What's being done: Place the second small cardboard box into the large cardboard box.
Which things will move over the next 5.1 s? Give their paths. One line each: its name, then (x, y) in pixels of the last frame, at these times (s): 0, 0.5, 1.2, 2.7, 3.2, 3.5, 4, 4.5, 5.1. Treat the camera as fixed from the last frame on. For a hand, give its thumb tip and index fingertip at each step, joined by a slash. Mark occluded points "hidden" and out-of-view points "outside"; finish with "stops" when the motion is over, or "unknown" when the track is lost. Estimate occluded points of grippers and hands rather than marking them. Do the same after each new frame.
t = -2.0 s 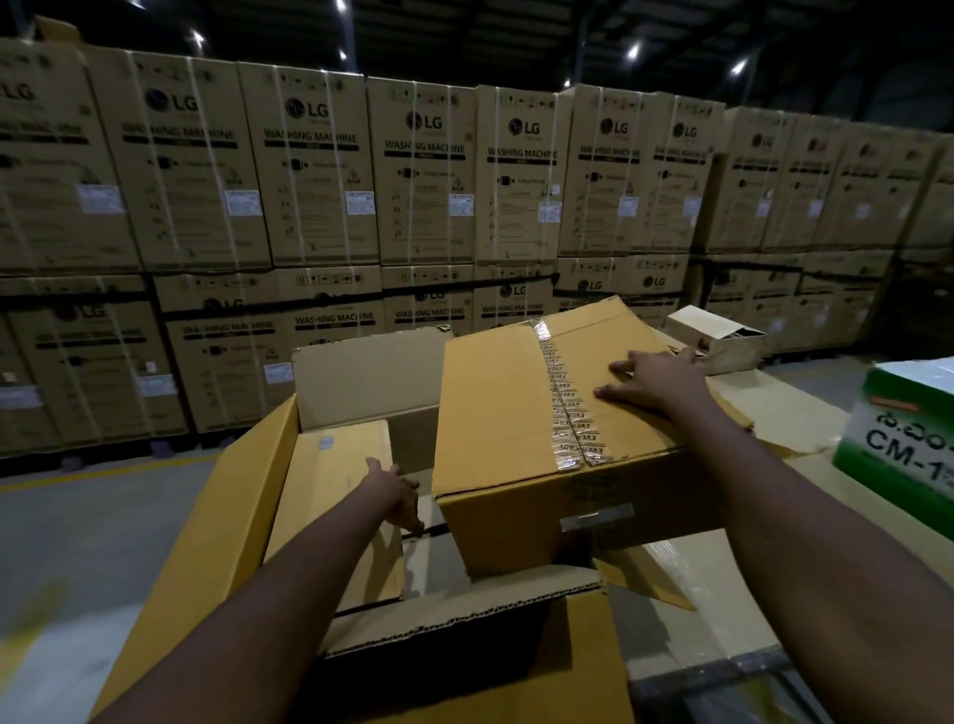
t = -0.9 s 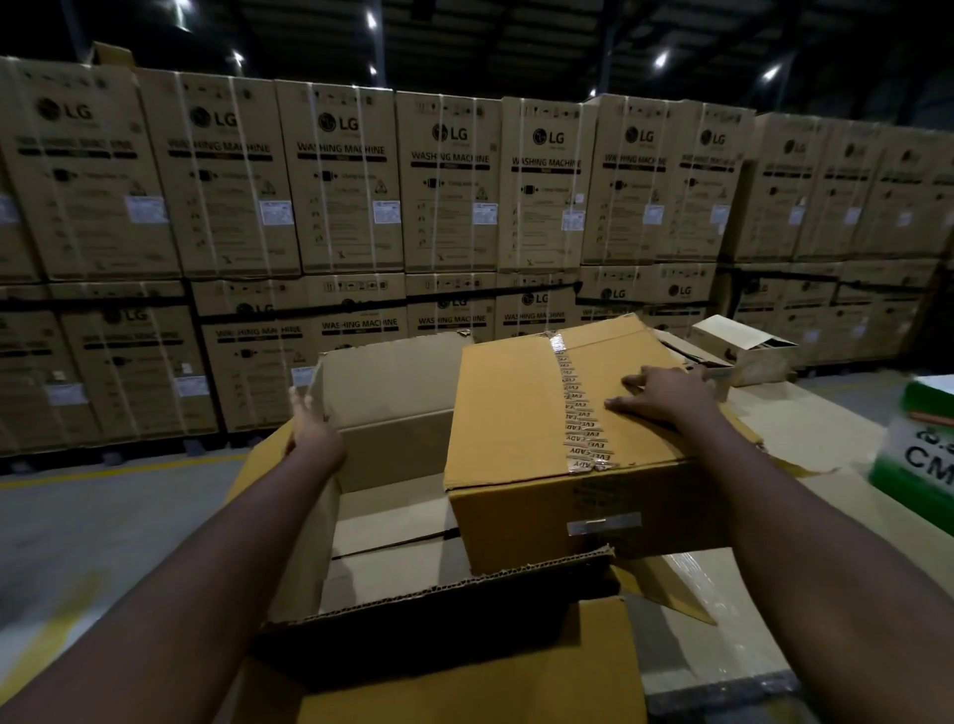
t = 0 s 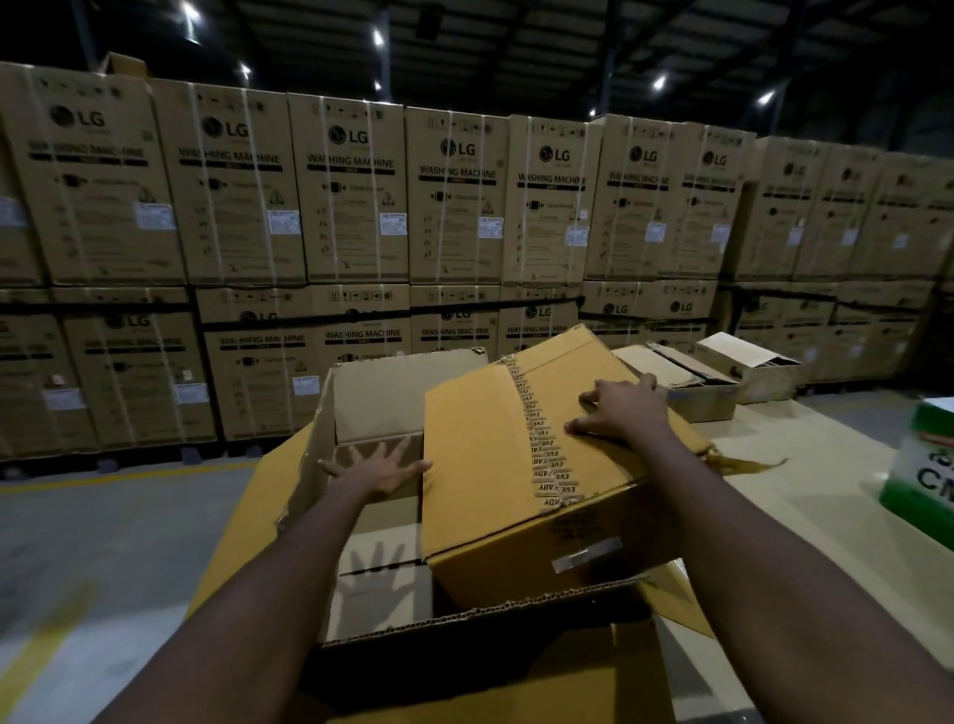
yellow cardboard box with printed tape: (552, 463) (540, 467) (502, 472) (440, 534) (450, 542) (449, 540) (425, 536) (428, 531) (441, 533)
left hand: (430, 463)/(401, 437) (464, 488)/(446, 442) (449, 474)/(435, 438) (406, 522)/(391, 464) (452, 537)/(419, 478) (443, 506)/(423, 460) (342, 452)/(346, 420) (323, 493)/(317, 444) (370, 506)/(351, 483)
right hand: (567, 427)/(593, 398) (554, 430)/(578, 400) (516, 426)/(536, 401) (461, 520)/(474, 459) (450, 515)/(462, 452) (449, 497)/(464, 450) (425, 531)/(421, 494) (478, 455)/(463, 438) (547, 465)/(551, 439)

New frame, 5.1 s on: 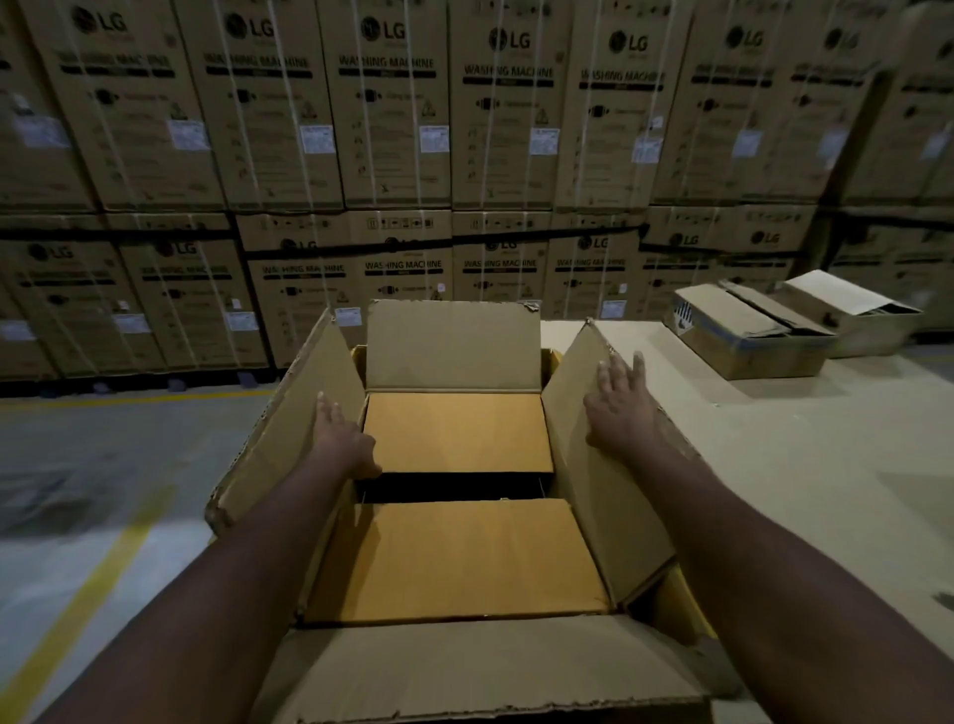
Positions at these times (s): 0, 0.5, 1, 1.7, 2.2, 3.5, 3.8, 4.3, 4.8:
yellow cardboard box with printed tape: (459, 500) (457, 495) (466, 494) (464, 480) (469, 492) (449, 535) (430, 537) (429, 527) (472, 533)
left hand: (382, 466)/(364, 438) (355, 443)/(339, 395) (379, 416)/(358, 373) (375, 444)/(356, 408) (438, 506)/(432, 490) (355, 631)/(387, 487) (361, 573)/(364, 461) (321, 515)/(314, 444) (432, 454)/(419, 390)
right hand: (588, 433)/(595, 402) (512, 481)/(505, 414) (522, 406)/(507, 364) (503, 393)/(499, 356) (511, 393)/(509, 350) (520, 415)/(537, 348) (529, 446)/(551, 383) (565, 473)/(590, 417) (599, 436)/(625, 381)

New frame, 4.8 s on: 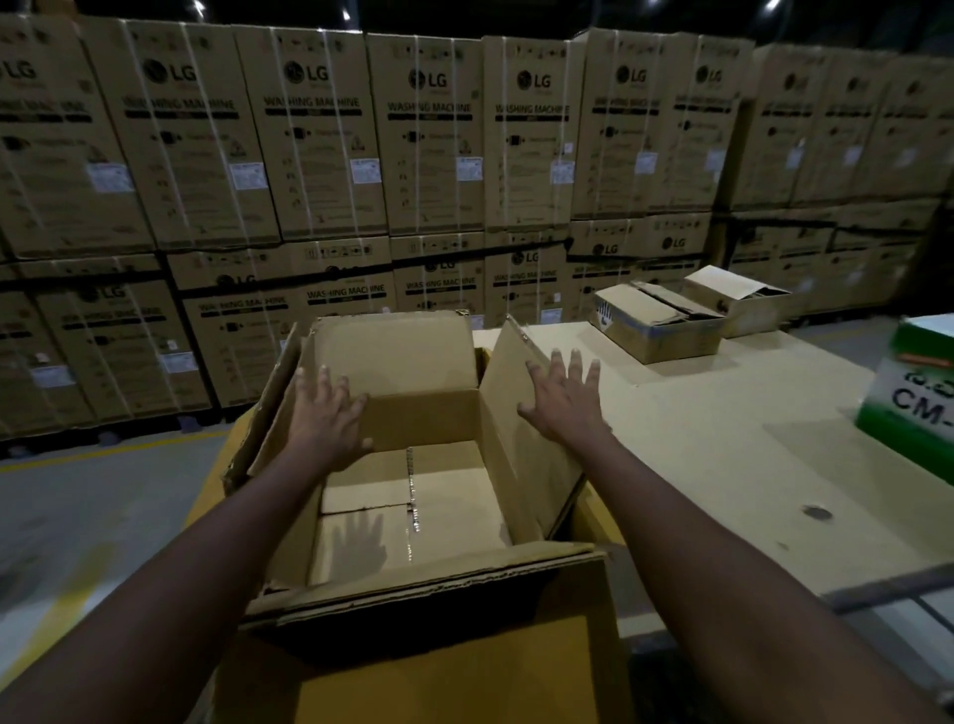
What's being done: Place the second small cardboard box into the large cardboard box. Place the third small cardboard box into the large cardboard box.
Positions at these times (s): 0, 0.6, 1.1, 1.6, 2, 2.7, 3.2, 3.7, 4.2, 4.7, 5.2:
yellow cardboard box with printed tape: (410, 485) (393, 484) (409, 482) (410, 477) (408, 476) (415, 361) stops
left hand: (375, 435)/(359, 383) (286, 468)/(259, 413) (257, 486)/(229, 438) (292, 465)/(267, 407) (341, 430)/(316, 372) (688, 352)/(670, 301) (768, 346)/(752, 305) (738, 335)/(722, 305) (696, 331)/(678, 311) (680, 324)/(662, 308) (680, 331)/(659, 322)
right hand: (515, 403)/(532, 357) (540, 417)/(533, 365) (526, 419)/(529, 374) (514, 411)/(521, 367) (512, 384)/(524, 340) (765, 359)/(782, 324) (814, 352)/(829, 323) (772, 330)/(780, 310) (720, 318)/(723, 304) (698, 319)/(695, 306) (699, 324)/(692, 316)

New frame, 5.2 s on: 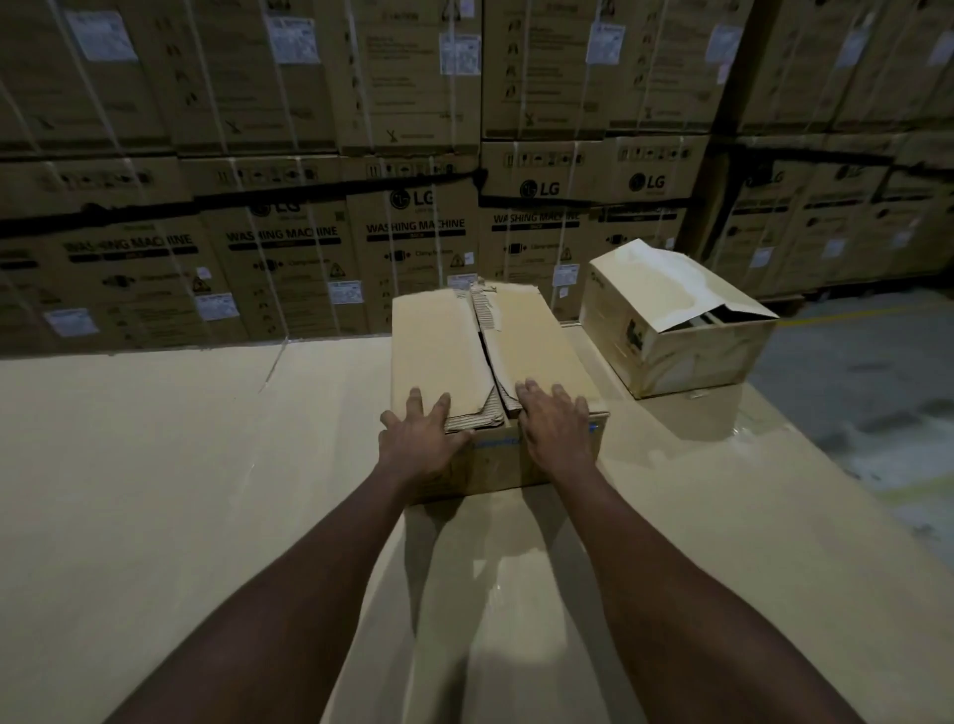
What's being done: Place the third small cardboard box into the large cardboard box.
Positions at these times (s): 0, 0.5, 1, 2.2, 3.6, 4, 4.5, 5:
small worn brown box with blue stripe: (489, 385) (437, 525) outside outside hidden hidden hidden hidden
left hand: (470, 430)/(443, 393) (369, 686)/(342, 592) outside unknown
right hand: (525, 409)/(522, 382) (465, 647)/(466, 586) outside unknown

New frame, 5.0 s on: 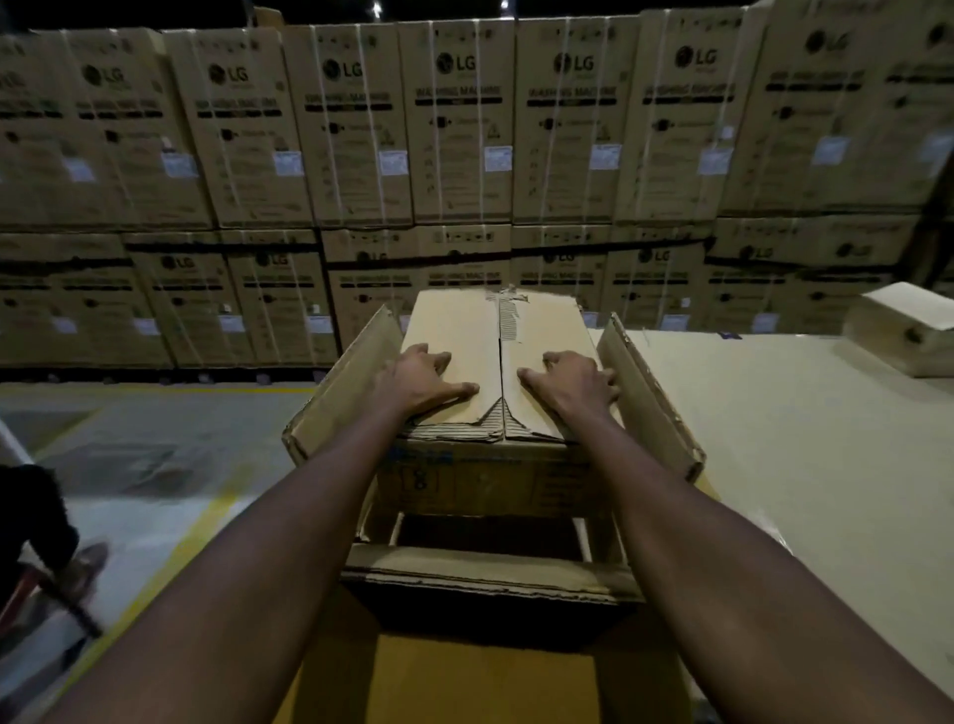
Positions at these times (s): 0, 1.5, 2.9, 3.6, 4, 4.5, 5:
small worn brown box with blue stripe: (496, 396) (495, 464) (485, 456) (489, 467) (490, 454) stops
left hand: (477, 385)/(442, 355) (485, 471)/(445, 416) (390, 431)/(393, 380) (421, 416)/(408, 366) (426, 408)/(413, 359) (432, 419)/(423, 375) (444, 463)/(450, 404)
right hand: (519, 371)/(545, 365) (486, 452)/(513, 403) (556, 424)/(565, 381) (530, 420)/(521, 385) (534, 369)/(523, 325) (516, 393)/(522, 352) (524, 411)/(536, 354)

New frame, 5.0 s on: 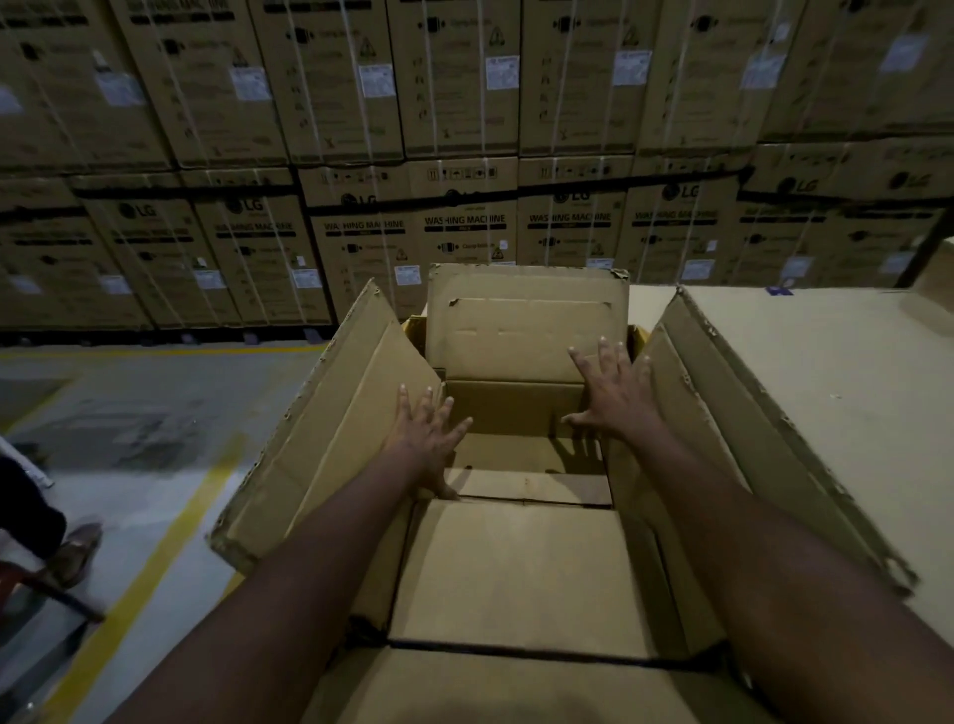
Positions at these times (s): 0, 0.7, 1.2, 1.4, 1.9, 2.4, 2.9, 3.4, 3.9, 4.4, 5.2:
small worn brown box with blue stripe: (519, 485) (512, 493) (519, 494) (518, 495) (520, 495) (527, 503) (530, 507) (529, 528) (530, 517) (536, 508) (538, 519)
left hand: (461, 494)/(466, 411) (450, 485)/(430, 404) (446, 476)/(426, 407) (443, 472)/(428, 403) (444, 467)/(426, 401) (460, 467)/(425, 414) (417, 591)/(407, 494) (419, 627)/(395, 492) (420, 577)/(394, 462) (458, 518)/(436, 424) (409, 550)/(382, 453)
right hand: (562, 419)/(577, 343) (545, 496)/(561, 389) (570, 495)/(584, 394) (567, 492)/(572, 396) (568, 493)/(563, 398) (599, 500)/(604, 386) (631, 551)/(643, 450) (661, 544)/(673, 464) (646, 519)/(661, 443) (665, 501)/(670, 425) (670, 515)/(675, 445)

